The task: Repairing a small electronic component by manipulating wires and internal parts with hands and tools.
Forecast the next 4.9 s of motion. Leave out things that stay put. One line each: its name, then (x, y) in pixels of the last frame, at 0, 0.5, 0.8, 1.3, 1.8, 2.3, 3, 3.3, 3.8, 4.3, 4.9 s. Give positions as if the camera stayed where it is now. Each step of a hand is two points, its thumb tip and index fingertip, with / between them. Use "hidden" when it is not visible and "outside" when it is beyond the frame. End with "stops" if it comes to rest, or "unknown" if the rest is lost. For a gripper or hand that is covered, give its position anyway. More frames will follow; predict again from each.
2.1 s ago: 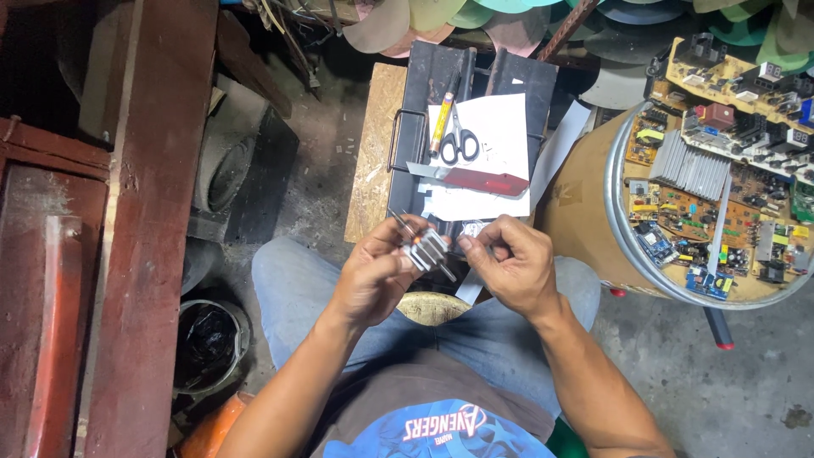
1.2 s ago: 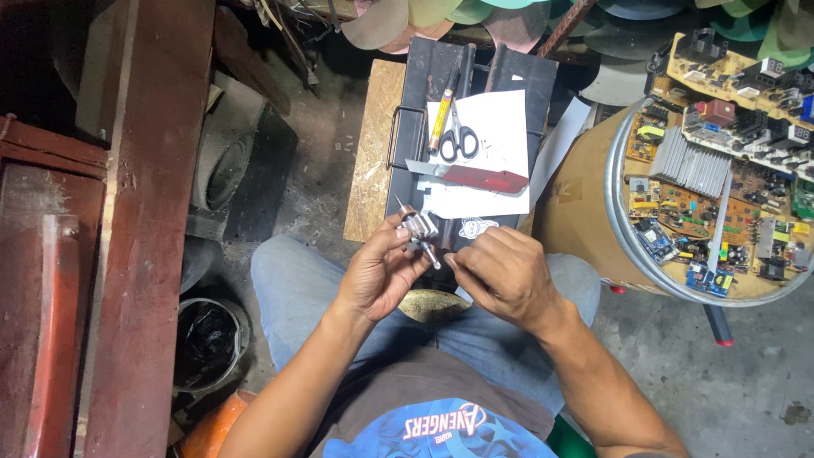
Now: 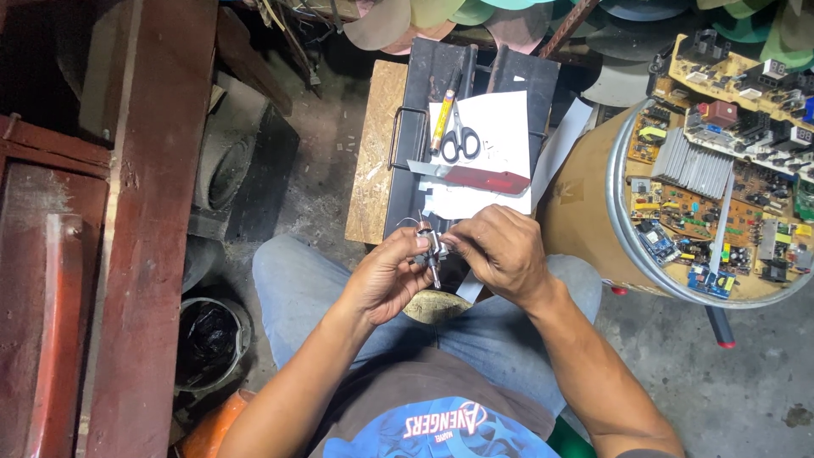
small metal motor armature with copper wire: (430, 246) (433, 245) (432, 246) (431, 247) (440, 253) (438, 254) (421, 233) (418, 229) (416, 230) (425, 243) (428, 244)
left hand: (427, 241)/(425, 235) (428, 241)/(426, 236) (431, 245)/(428, 236) (431, 258)/(431, 224) (429, 269)/(442, 232) (426, 270)/(437, 235) (408, 250)/(421, 212) (406, 245)/(421, 210) (406, 235)/(410, 218) (423, 239)/(418, 233) (425, 240)/(420, 233)
right hand: (448, 233)/(449, 230) (448, 228)/(450, 226) (440, 225)/(452, 227) (442, 228)/(460, 230) (469, 220)/(491, 230) (470, 219)/(491, 234) (460, 243)/(481, 258) (456, 253)/(473, 268) (453, 256)/(462, 262) (446, 237)/(449, 236) (446, 231)/(451, 230)

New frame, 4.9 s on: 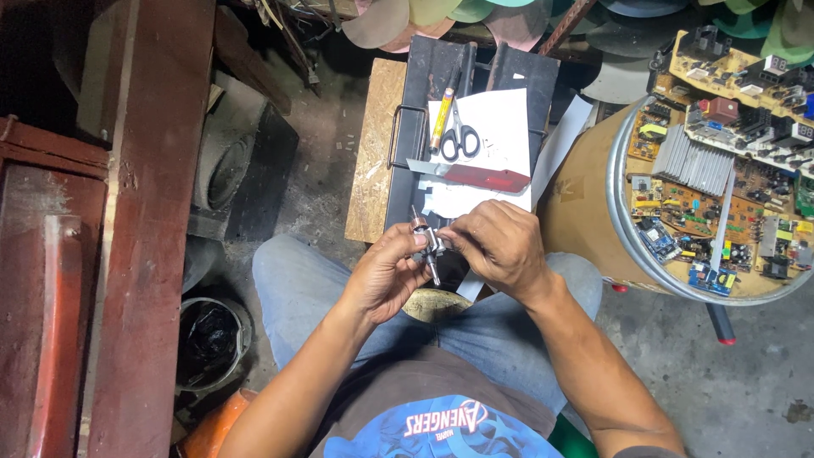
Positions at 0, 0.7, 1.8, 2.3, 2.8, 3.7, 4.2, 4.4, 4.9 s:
small metal motor armature with copper wire: (427, 242) (436, 251) (431, 253) (417, 230) (413, 225) (425, 242) (429, 245) (426, 247) (433, 243)
left hand: (425, 238)/(420, 231) (431, 268)/(439, 226) (418, 268)/(429, 230) (404, 246)/(420, 209) (397, 239)/(415, 209) (424, 238)/(419, 231) (432, 246)/(423, 231) (435, 255)/(421, 233) (442, 262)/(435, 220)
right hand: (446, 228)/(450, 228) (455, 232)/(476, 234) (464, 228)/(482, 243) (450, 252)/(470, 263) (452, 262)/(464, 270) (447, 234)/(452, 231) (444, 229)/(450, 228) (442, 231)/(450, 231) (455, 224)/(469, 223)

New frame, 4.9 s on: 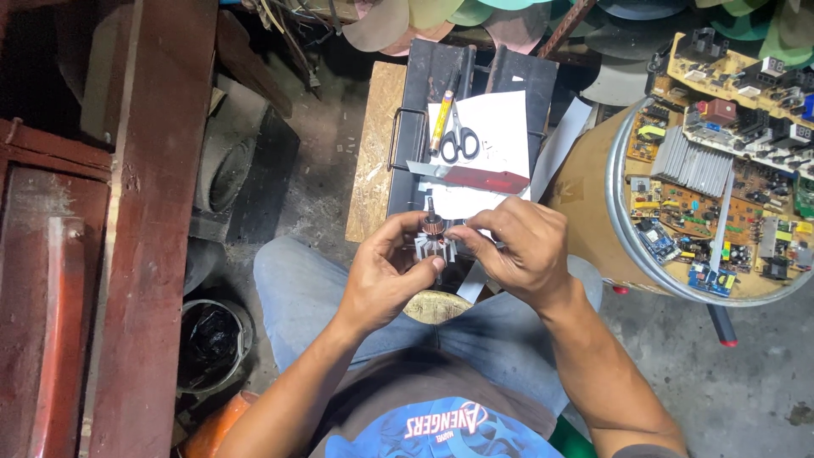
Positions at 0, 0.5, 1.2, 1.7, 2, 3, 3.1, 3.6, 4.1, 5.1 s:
small metal motor armature with copper wire: (434, 246) (437, 252) (437, 253) (431, 252) (419, 236) (427, 244) (425, 244) (428, 245) (430, 247) (436, 250)
left hand: (442, 264)/(436, 223) (432, 272)/(440, 235) (426, 271)/(436, 237) (421, 267)/(428, 228) (405, 253)/(418, 214) (422, 243)/(421, 236) (422, 241)/(420, 234) (424, 243)/(423, 237) (426, 244)/(424, 239) (439, 273)/(438, 230)
right hand: (455, 226)/(469, 225) (456, 229)/(480, 241) (464, 224)/(485, 241) (463, 234)/(484, 252) (457, 247)/(477, 268) (447, 242)/(459, 251) (445, 239)/(459, 242) (447, 234)/(458, 238) (443, 231)/(458, 236) (451, 236)/(470, 237)

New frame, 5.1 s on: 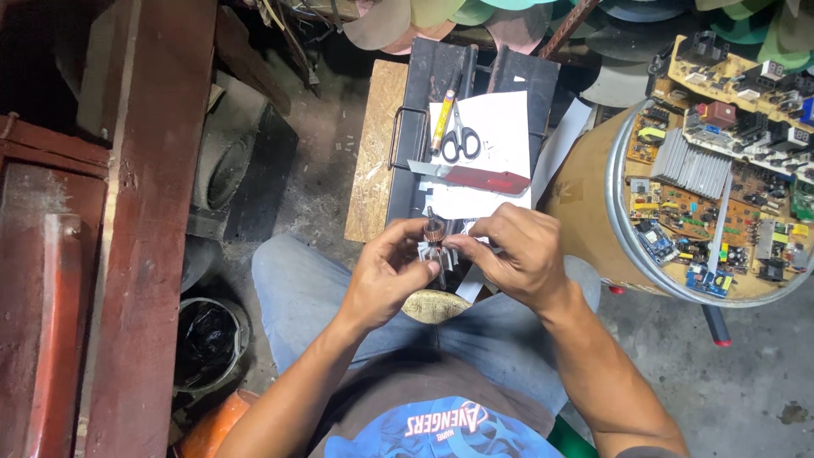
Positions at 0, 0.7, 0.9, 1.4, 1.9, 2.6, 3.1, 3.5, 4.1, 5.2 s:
small metal motor armature with copper wire: (436, 249) (435, 250) (434, 252) (417, 230) (414, 225) (417, 225) (427, 239) (429, 242) (437, 247) (417, 228)
left hand: (439, 272)/(439, 229) (427, 270)/(433, 232) (425, 271)/(430, 233) (403, 246)/(415, 211) (397, 238)/(415, 208) (402, 233)/(415, 211) (427, 237)/(421, 226) (433, 243)/(428, 227) (431, 266)/(438, 228) (405, 242)/(418, 205)
right hand: (452, 235)/(471, 236) (458, 227)/(485, 239) (459, 227)/(484, 242) (456, 246)/(478, 267) (455, 257)/(475, 273) (455, 264)/(475, 279) (449, 236)/(464, 245) (447, 228)/(463, 234) (458, 224)/(478, 232) (456, 247)/(474, 263)

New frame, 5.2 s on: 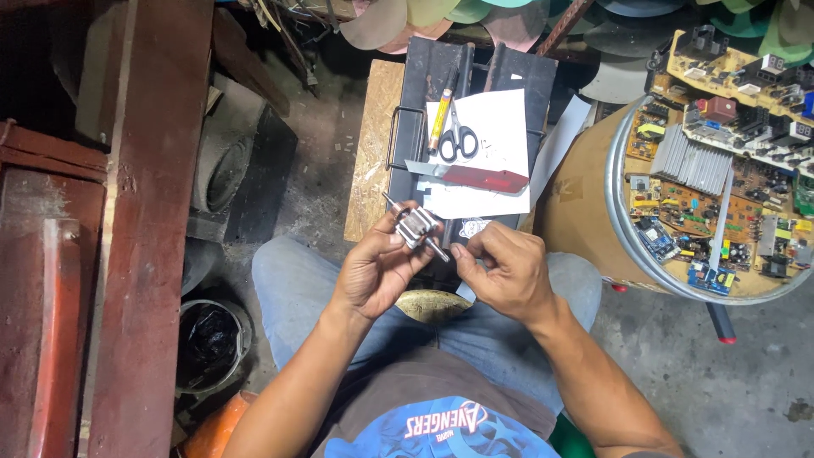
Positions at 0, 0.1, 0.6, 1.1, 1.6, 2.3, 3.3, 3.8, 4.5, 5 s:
small metal motor armature with copper wire: (416, 228) (414, 224) (420, 228) (425, 240) (426, 242) (435, 247) (430, 246) (418, 203) (419, 214) (416, 208)
left hand: (403, 242)/(416, 205) (403, 239)/(415, 203) (415, 231)/(416, 215) (426, 237)/(421, 229) (426, 238)/(423, 232) (434, 262)/(437, 229) (417, 259)/(428, 222) (401, 219)/(420, 177) (404, 227)/(418, 197) (410, 212)/(410, 192)
right hand: (455, 246)/(472, 262) (456, 252)/(473, 264) (451, 258)/(463, 268) (447, 235)/(456, 239) (445, 236)/(455, 239) (454, 225)/(473, 232) (460, 237)/(468, 245) (470, 232)/(460, 221) (460, 241)/(449, 235) (453, 242)/(445, 235)

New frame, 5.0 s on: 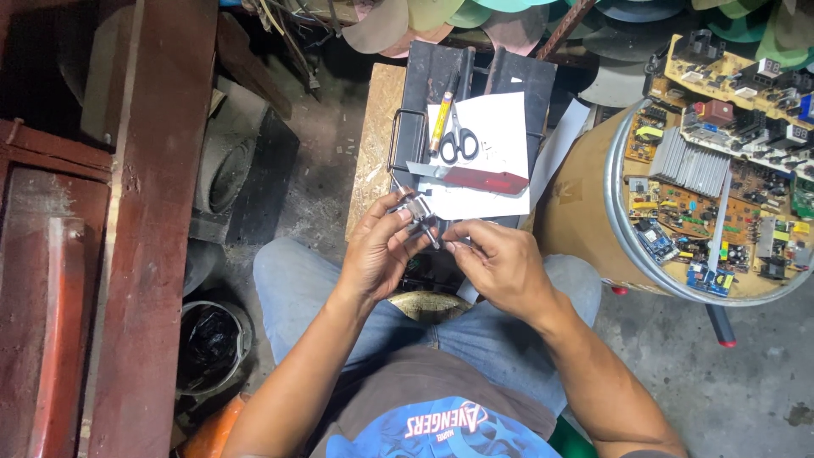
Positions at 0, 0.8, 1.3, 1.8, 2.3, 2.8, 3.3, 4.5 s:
small metal motor armature with copper wire: (416, 210) (428, 234) (431, 236) (434, 243) (437, 247) (431, 252) (429, 247) (424, 238)
left hand: (410, 214)/(410, 194) (427, 227)/(422, 220) (435, 237)/(427, 223) (432, 257)/(436, 222) (430, 264)/(441, 228) (423, 263)/(436, 228) (416, 260)/(429, 221) (421, 234)/(417, 225)
right hand: (452, 243)/(444, 237) (447, 224)/(449, 221) (447, 223)/(449, 220) (455, 221)/(474, 225) (461, 220)/(485, 231) (463, 224)/(483, 237) (463, 229)/(485, 245) (449, 245)/(459, 249)

